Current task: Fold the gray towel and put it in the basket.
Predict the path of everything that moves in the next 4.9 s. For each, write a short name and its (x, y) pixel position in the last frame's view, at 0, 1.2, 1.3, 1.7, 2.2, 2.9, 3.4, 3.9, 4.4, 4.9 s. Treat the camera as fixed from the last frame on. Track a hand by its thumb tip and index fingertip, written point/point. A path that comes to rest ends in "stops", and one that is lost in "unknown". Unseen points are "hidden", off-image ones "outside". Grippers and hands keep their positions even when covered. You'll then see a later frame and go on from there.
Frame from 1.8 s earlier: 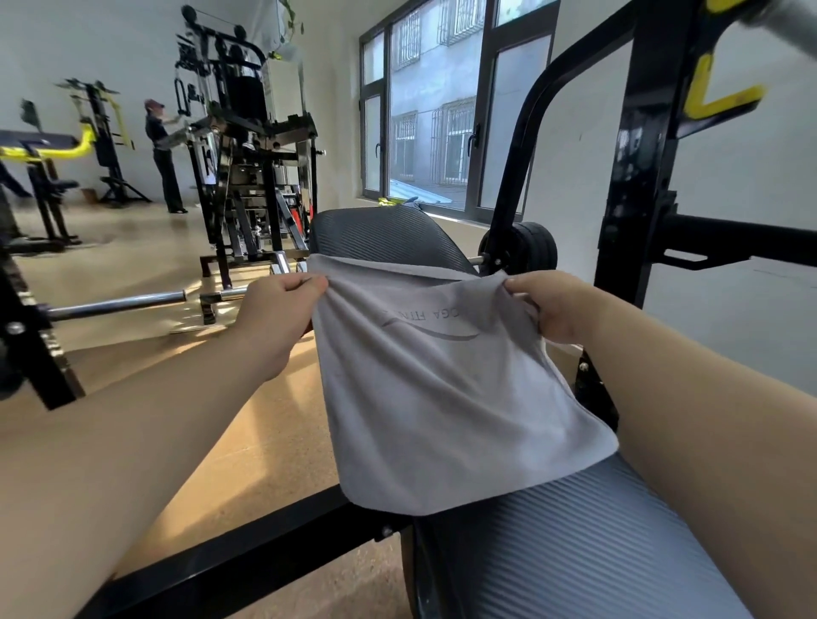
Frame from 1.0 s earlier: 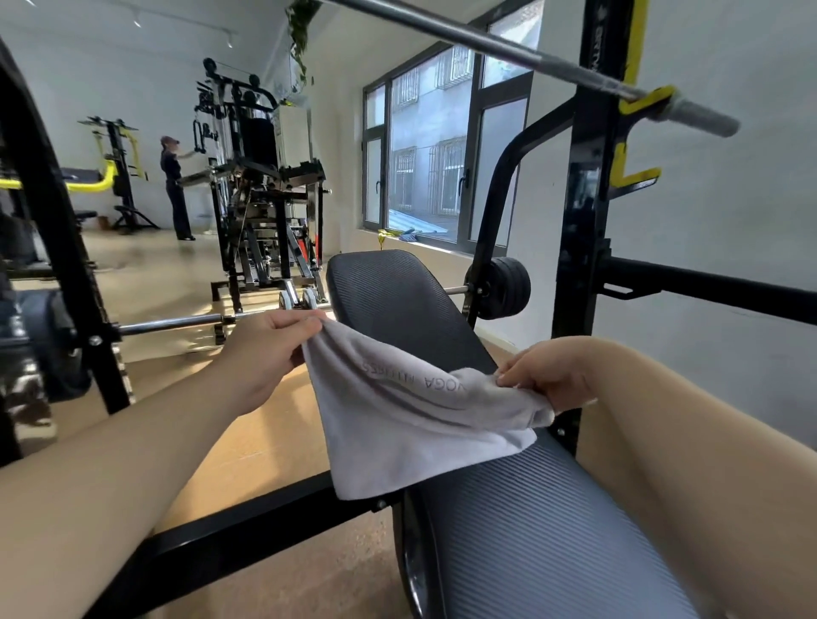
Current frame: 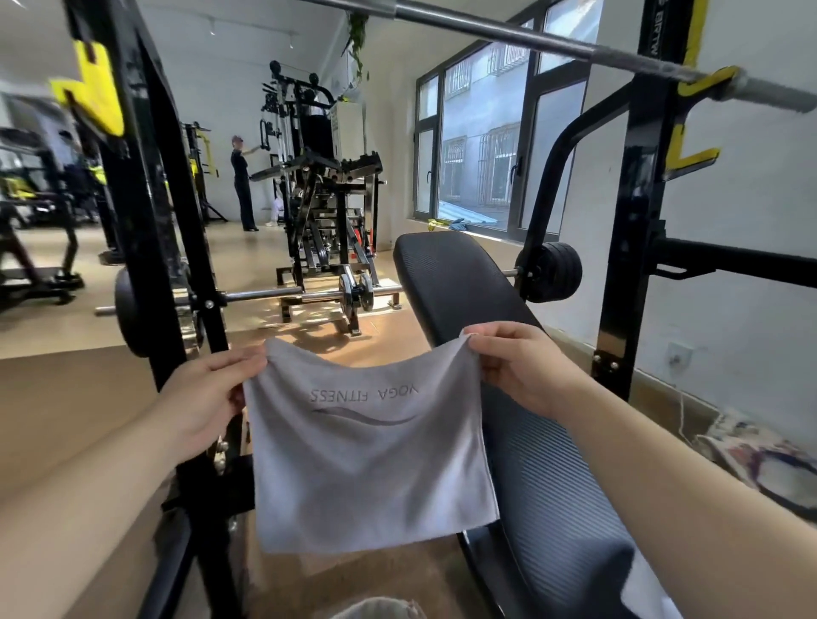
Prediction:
gray towel with YOGA FITNESS lettering: (370, 447) (322, 534) (315, 532) (325, 519) (330, 546) (327, 525) (323, 512) (325, 528) (323, 515) (325, 534)
left hand: (262, 361)/(268, 353) (231, 486)/(235, 476) (223, 482)/(226, 473) (214, 497)/(219, 492) (229, 504)/(236, 497) (214, 484)/(216, 483) (214, 482)/(217, 488) (215, 484)/(215, 483) (216, 486)/(212, 491) (213, 500)/(220, 499)
right hand: (468, 342)/(465, 338) (405, 462)/(395, 461) (404, 454)/(395, 453) (416, 447)/(404, 442) (417, 449)/(406, 441) (423, 435)/(412, 432) (420, 432)/(414, 436) (421, 436)/(415, 437) (423, 435)/(417, 435) (417, 446)/(414, 446)

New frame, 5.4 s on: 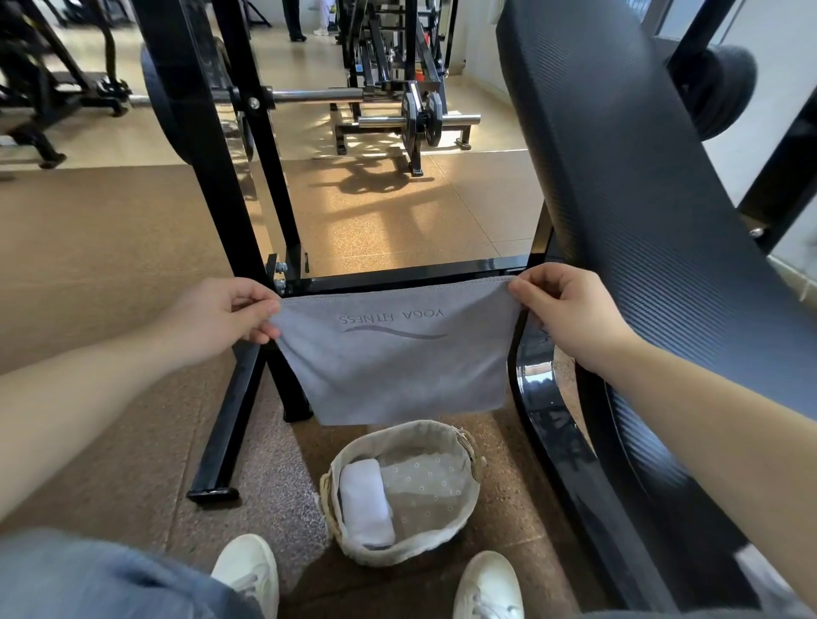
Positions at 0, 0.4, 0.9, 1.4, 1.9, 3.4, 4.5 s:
gray towel with YOGA FITNESS lettering: (396, 352) (392, 360) (395, 355) (402, 369) (415, 405) (418, 387) (408, 399)
left hand: (273, 305)/(280, 304) (272, 305)/(274, 300) (277, 298)/(283, 297) (335, 295)/(328, 304) (410, 334)/(415, 336) (372, 342)/(366, 336) (376, 362)/(379, 359)
right hand: (514, 279)/(510, 287) (505, 290)/(500, 293) (508, 282)/(503, 295) (485, 297)/(484, 311) (429, 329)/(425, 331) (448, 342)/(439, 333) (457, 345)/(458, 342)

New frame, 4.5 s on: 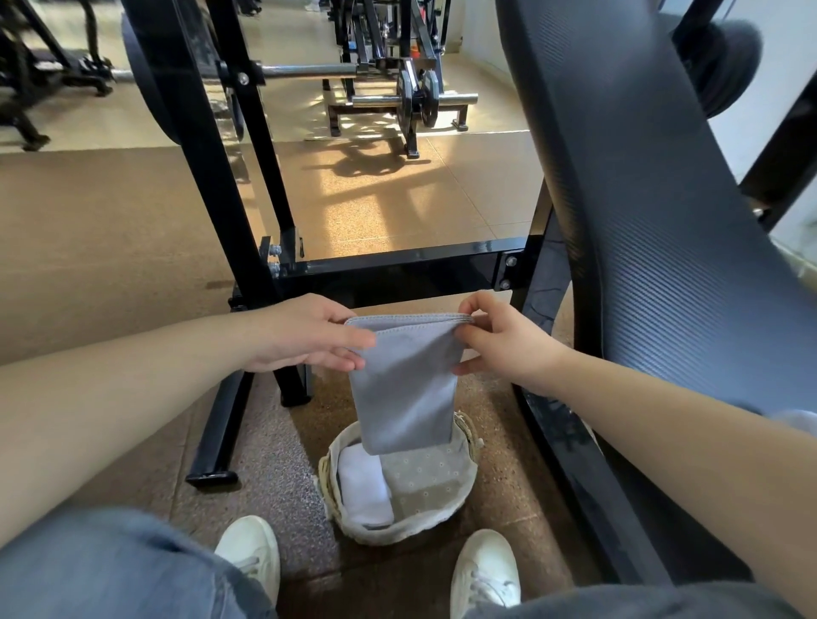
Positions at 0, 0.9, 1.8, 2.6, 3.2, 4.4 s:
gray towel with YOGA FITNESS lettering: (406, 380) (407, 344) (409, 346) (411, 356) (415, 361) (405, 353)
left hand: (373, 344)/(377, 340) (355, 314)/(377, 298) (371, 336)/(388, 286) (376, 328)/(376, 307) (365, 305)/(368, 303) (360, 311)/(387, 285)
right hand: (456, 325)/(456, 323) (462, 298)/(440, 297) (447, 335)/(437, 288) (461, 325)/(439, 308) (457, 309)/(451, 299) (444, 336)/(438, 290)

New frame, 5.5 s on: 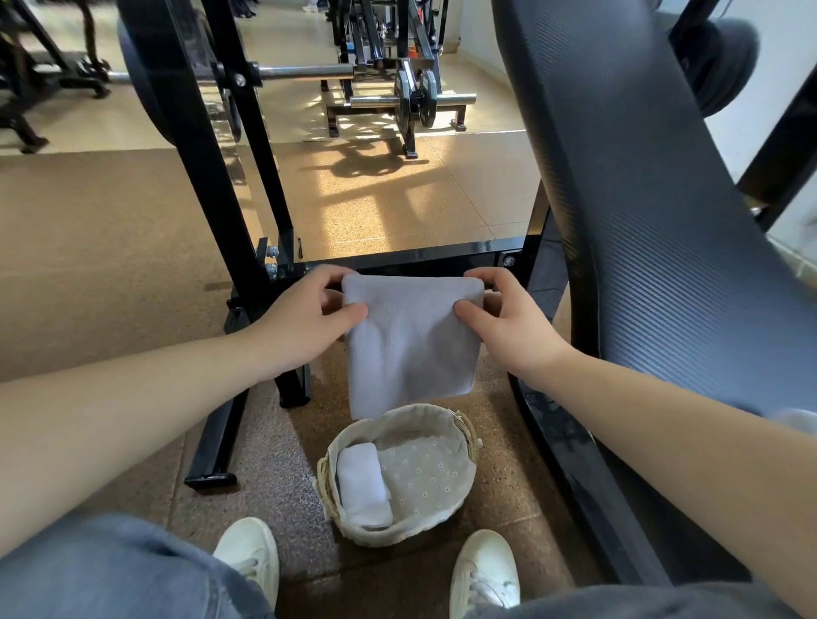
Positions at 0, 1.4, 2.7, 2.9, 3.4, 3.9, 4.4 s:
gray towel with YOGA FITNESS lettering: (412, 341) (405, 322) (399, 320) (411, 328) (401, 356) (384, 372) (392, 415)
left hand: (366, 304)/(359, 275) (373, 332)/(375, 293) (401, 333)/(366, 246) (411, 348)/(387, 244) (401, 313)/(381, 286) (383, 317)/(367, 308) (386, 370)/(373, 355)
right hand: (457, 301)/(465, 273) (448, 330)/(442, 299) (414, 329)/(418, 291) (414, 339)/(415, 279) (402, 376)/(396, 290) (384, 384)/(388, 308) (396, 430)/(388, 358)

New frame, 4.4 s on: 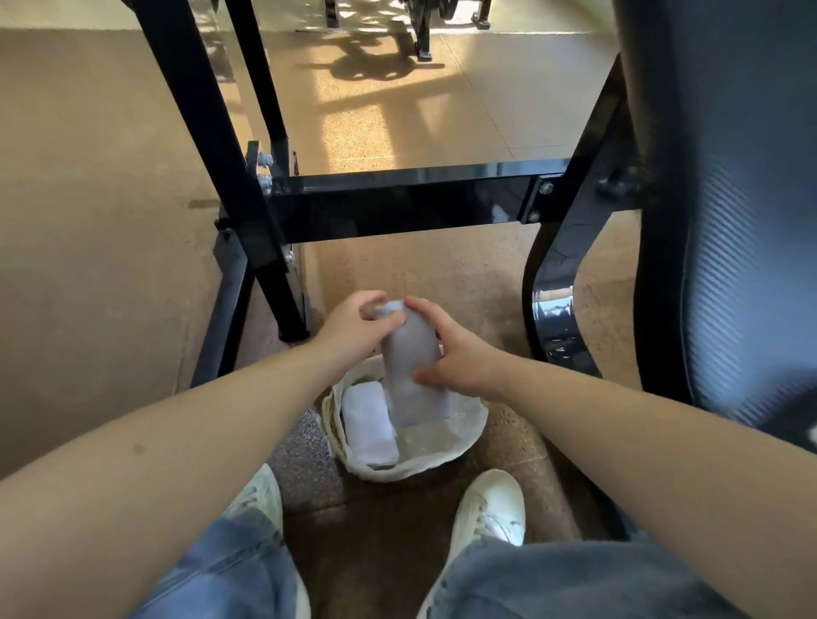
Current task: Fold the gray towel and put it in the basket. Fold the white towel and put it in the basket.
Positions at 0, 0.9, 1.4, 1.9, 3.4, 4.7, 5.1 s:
gray towel with YOGA FITNESS lettering: (412, 362) (401, 418) (398, 418) (395, 414) (500, 514) stops
left hand: (403, 311)/(386, 292) (362, 432)/(375, 401) (365, 426)/(371, 389) (371, 440)/(373, 392) (703, 327)/(731, 260) outside outside
right hand: (413, 377)/(406, 296) (407, 424)/(400, 372) (402, 428)/(391, 393) (404, 438)/(388, 391) (771, 328)/(763, 233) outside outside

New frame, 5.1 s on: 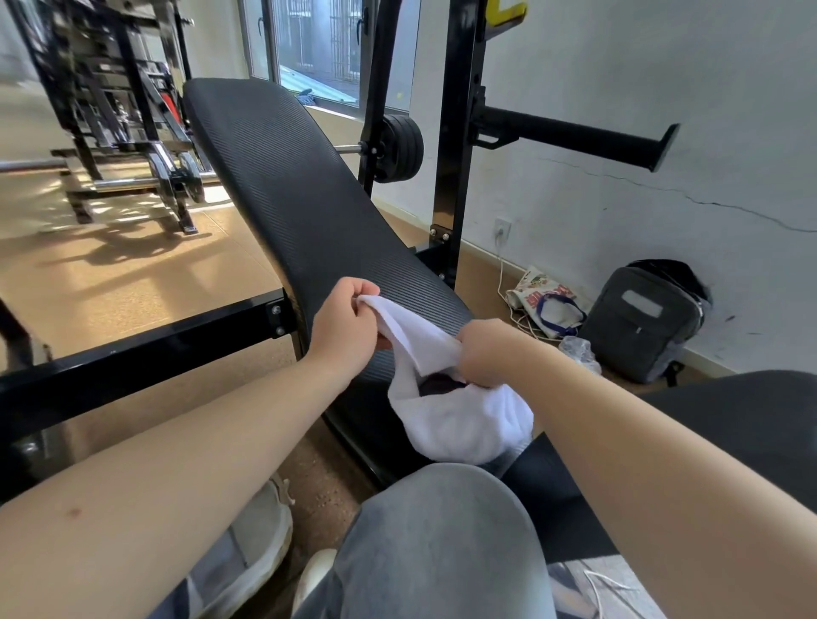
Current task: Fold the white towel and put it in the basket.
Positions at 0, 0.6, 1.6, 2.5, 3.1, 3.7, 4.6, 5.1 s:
white towel: (457, 408) (432, 365) (414, 362) (394, 344) (399, 339) (404, 346) (404, 356) (401, 340)
dark purple towel: (439, 384) (439, 384) (475, 424) (452, 395) (435, 398) (464, 435) stops
left hand: (361, 302)/(378, 291) (405, 314)/(410, 321) (391, 389)/(400, 348) (363, 355)/(358, 350) (400, 417)/(401, 357) (363, 319)/(371, 320) (374, 315)/(366, 320) (363, 256)/(353, 263)
right hand: (461, 369)/(469, 368) (456, 313)/(455, 320) (442, 429)/(444, 387) (434, 382)/(425, 351) (428, 385)/(428, 331) (423, 369)/(425, 313) (405, 321)/(412, 293) (372, 280)/(385, 292)

